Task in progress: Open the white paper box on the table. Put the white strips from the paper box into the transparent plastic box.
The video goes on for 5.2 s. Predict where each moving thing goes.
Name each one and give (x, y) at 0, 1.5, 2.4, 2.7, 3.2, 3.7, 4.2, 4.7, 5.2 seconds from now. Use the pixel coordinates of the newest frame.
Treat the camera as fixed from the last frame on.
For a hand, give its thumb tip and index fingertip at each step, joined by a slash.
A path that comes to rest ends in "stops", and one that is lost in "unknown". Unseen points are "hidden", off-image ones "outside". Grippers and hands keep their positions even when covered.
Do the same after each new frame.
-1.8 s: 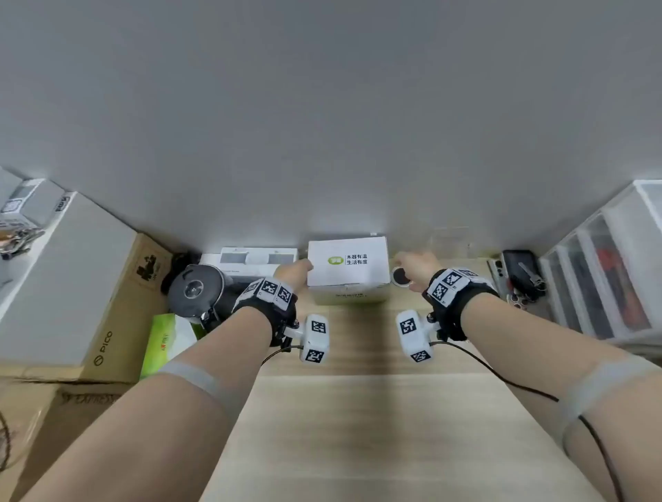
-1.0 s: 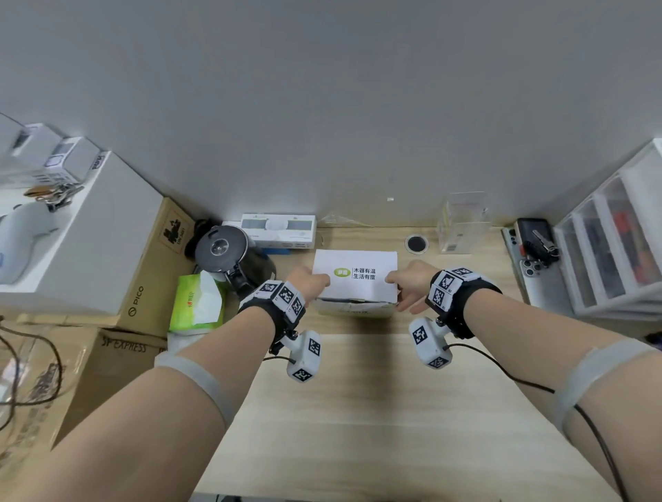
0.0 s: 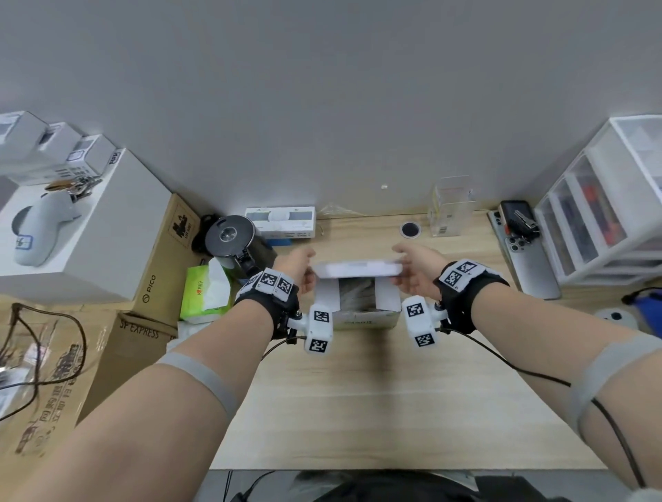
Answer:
white paper box: (358, 296) (358, 282) stops
transparent plastic box: (451, 207) (451, 207) (451, 205) (448, 214) (461, 277) (430, 350) (353, 370) (346, 358) (350, 361)
left hand: (312, 259)/(313, 263) (296, 278)/(288, 267) (340, 241)/(338, 243) (371, 238)/(369, 240) (431, 255)/(411, 232) (449, 321)/(427, 293) (365, 349)/(360, 316) (348, 346)/(335, 309) (353, 344)/(339, 309)
right hand: (393, 251)/(390, 267) (409, 267)/(418, 255) (433, 219)/(436, 207) (450, 217)/(449, 206) (466, 243)/(457, 247) (436, 286)/(437, 290) (373, 291)/(365, 286) (376, 311)/(361, 289) (378, 309)/(374, 300)

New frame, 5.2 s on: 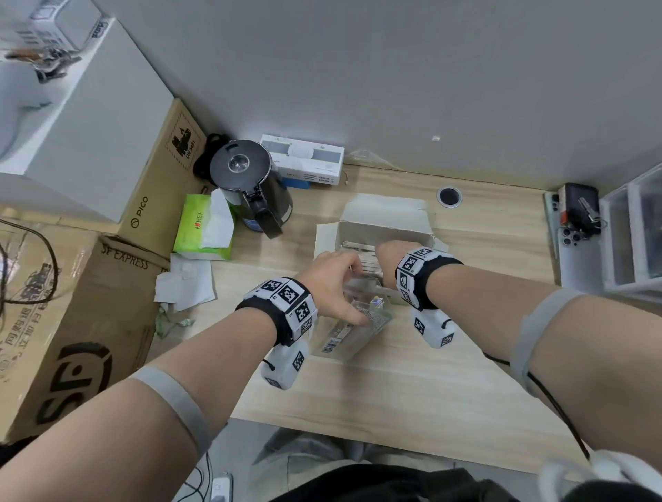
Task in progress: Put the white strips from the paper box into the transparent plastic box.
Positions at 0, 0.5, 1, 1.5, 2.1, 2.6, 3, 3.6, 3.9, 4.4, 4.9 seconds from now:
transparent plastic box: (353, 327) (356, 328) (357, 330) (361, 328) (362, 324) (370, 317) (370, 316) (369, 315) (370, 315) (353, 321) (339, 322)
bunch of white strips: (364, 260) (368, 259) (368, 261) (399, 247) (386, 269) (380, 277) (379, 278) (378, 275) (378, 276) (366, 277) (352, 283)
left hand: (368, 321)/(358, 277) (373, 320)/(361, 277) (373, 319)/(362, 271) (375, 315)/(363, 267) (373, 312)/(371, 268) (386, 303)/(377, 256) (384, 307)/(379, 260) (387, 307)/(379, 258) (383, 303)/(376, 256) (367, 310)/(359, 262) (351, 319)/(345, 273)
right hand: (398, 283)/(396, 272) (392, 273)/(396, 270) (394, 275)/(398, 270) (435, 250)/(445, 240) (423, 267)/(423, 255) (408, 267)/(402, 259) (410, 274)/(394, 261) (402, 256)/(398, 255) (370, 242)/(386, 248) (396, 229)/(400, 231) (391, 282)/(375, 250)

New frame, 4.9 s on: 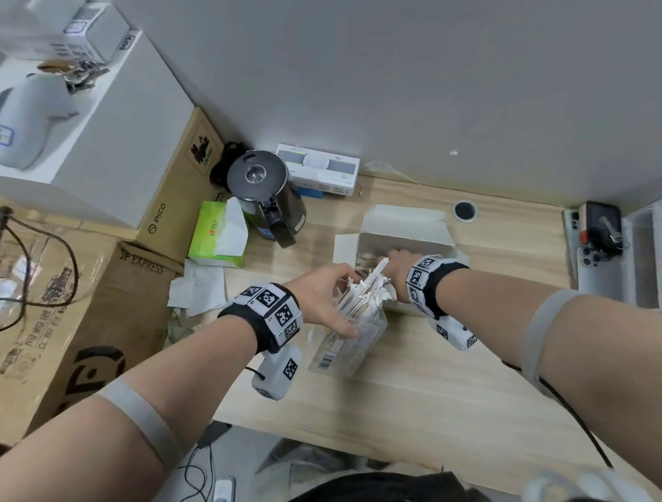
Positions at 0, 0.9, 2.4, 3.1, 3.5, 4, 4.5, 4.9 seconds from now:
transparent plastic box: (351, 340) (356, 336) (370, 334) (372, 329) (378, 324) stops
bunch of white strips: (364, 297) (370, 292) (384, 295) hidden hidden hidden hidden hidden
bunch of white strips: hidden hidden (443, 266) (431, 285) (419, 303) (422, 298) (429, 285) (428, 283)
left hand: (363, 336)/(357, 287) (365, 330)/(364, 284) (381, 325)/(381, 281) (391, 320)/(380, 274) (395, 310)/(385, 269) (390, 307)/(385, 268) (395, 311)/(383, 266) (394, 313)/(384, 267)
right hand: (403, 297)/(387, 263) (412, 286)/(411, 279) (446, 253)/(438, 248) (439, 254)/(434, 249) (407, 268)/(408, 264) (414, 272)/(389, 258) (417, 273)/(405, 229) (423, 277)/(399, 239)

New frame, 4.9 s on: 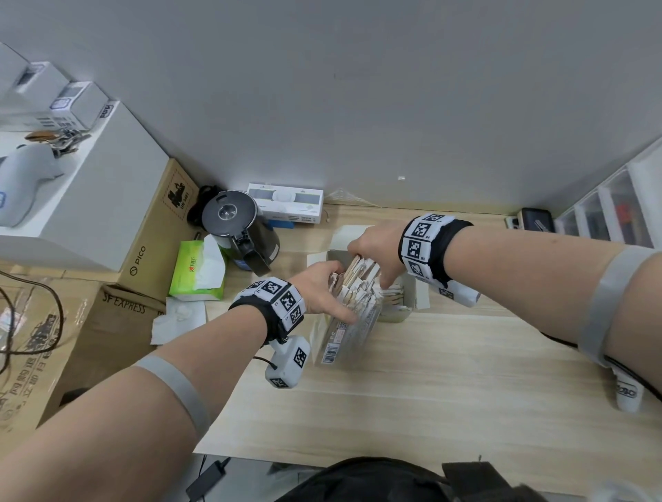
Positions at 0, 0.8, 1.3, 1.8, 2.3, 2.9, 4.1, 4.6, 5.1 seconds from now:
transparent plastic box: (346, 332) (341, 333) (342, 332) (322, 334) (318, 333) (319, 329) (324, 328) (328, 327) (322, 330)
bunch of white strips: (359, 283) (351, 284) (351, 294) (334, 292) (331, 293) (332, 288) (335, 285) stops
bunch of white strips: (392, 297) (392, 297) (392, 297) (392, 297) hidden hidden hidden (363, 251) (367, 214)
left hand: (358, 321)/(349, 282) (351, 325)/(336, 276) (351, 319)/(341, 279) (333, 329)/(328, 280) (326, 325)/(328, 286) (326, 320)/(331, 284) (331, 319)/(335, 282) (333, 318)/(335, 282) (334, 321)/(328, 280)
right hand: (381, 286)/(359, 256) (371, 228)/(382, 242) (351, 277)/(336, 277) (374, 268)/(370, 265) (381, 294)/(370, 285) (379, 290)/(371, 290) (381, 284)/(379, 281) (368, 268)/(387, 265) (376, 232)/(396, 233)

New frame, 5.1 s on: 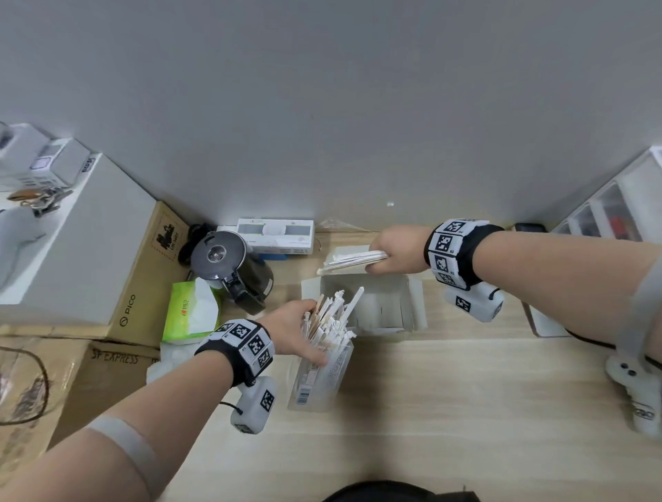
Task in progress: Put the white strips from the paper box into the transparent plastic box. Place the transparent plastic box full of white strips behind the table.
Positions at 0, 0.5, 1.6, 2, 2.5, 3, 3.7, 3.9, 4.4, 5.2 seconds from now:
transparent plastic box: (320, 374) (333, 378) (349, 368) (349, 364) (348, 365) (352, 371) (470, 385) (495, 325) (468, 240) (457, 240)
bunch of white strips: (353, 261) (343, 327) (350, 339) (353, 332) (349, 325) (346, 318) (468, 350) (498, 300) (476, 224) (465, 219)
left hand: (330, 365)/(323, 317) (347, 366)/(335, 319) (357, 355)/(345, 312) (365, 357)/(354, 311) (355, 357)/(356, 324) (359, 362)/(355, 318) (461, 378)/(446, 341) (495, 328)/(478, 306) (484, 249)/(477, 226) (377, 242)/(376, 237)
right hand: (367, 267)/(388, 266) (384, 308)/(380, 304) (329, 314)/(333, 305) (331, 288)/(330, 271) (327, 306)/(339, 287) (328, 330)/(338, 297) (487, 382)/(462, 335) (512, 333)/(494, 286) (480, 250)/(493, 209) (462, 251)/(480, 243)

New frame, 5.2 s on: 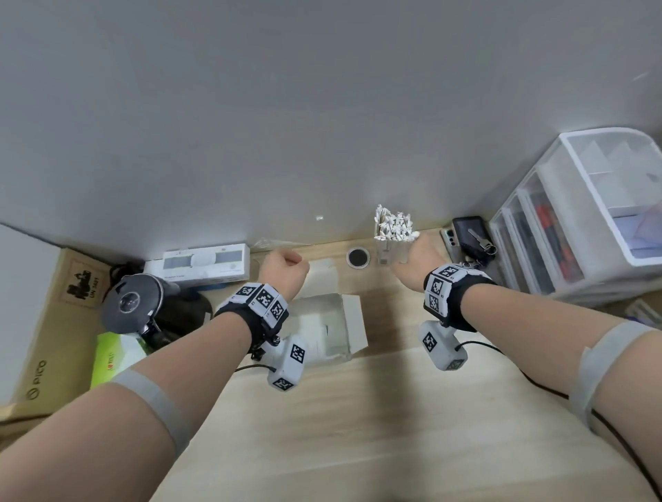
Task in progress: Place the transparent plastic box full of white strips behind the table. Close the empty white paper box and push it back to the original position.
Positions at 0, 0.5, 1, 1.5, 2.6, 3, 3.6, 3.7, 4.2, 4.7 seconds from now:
white paper box: (312, 320) (312, 320) (293, 329) (300, 325) (298, 331) (298, 328) (299, 328) (299, 328) (299, 289) (302, 253)
left hand: (303, 265)/(302, 260) (239, 327)/(232, 335) (231, 314)/(238, 327) (260, 320)/(239, 308) (261, 345)/(254, 300) (265, 355)/(257, 307) (266, 351)/(259, 311) (266, 353)/(257, 309) (273, 321)/(257, 299) (279, 291)/(264, 274)
right hand: (394, 260)/(414, 248) (352, 313)/(359, 324) (331, 305)/(343, 310) (327, 301)/(347, 284) (311, 349)/(311, 295) (317, 352)/(312, 302) (324, 340)/(314, 307) (326, 340)/(315, 304) (328, 317)/(338, 289) (345, 281)/(360, 278)

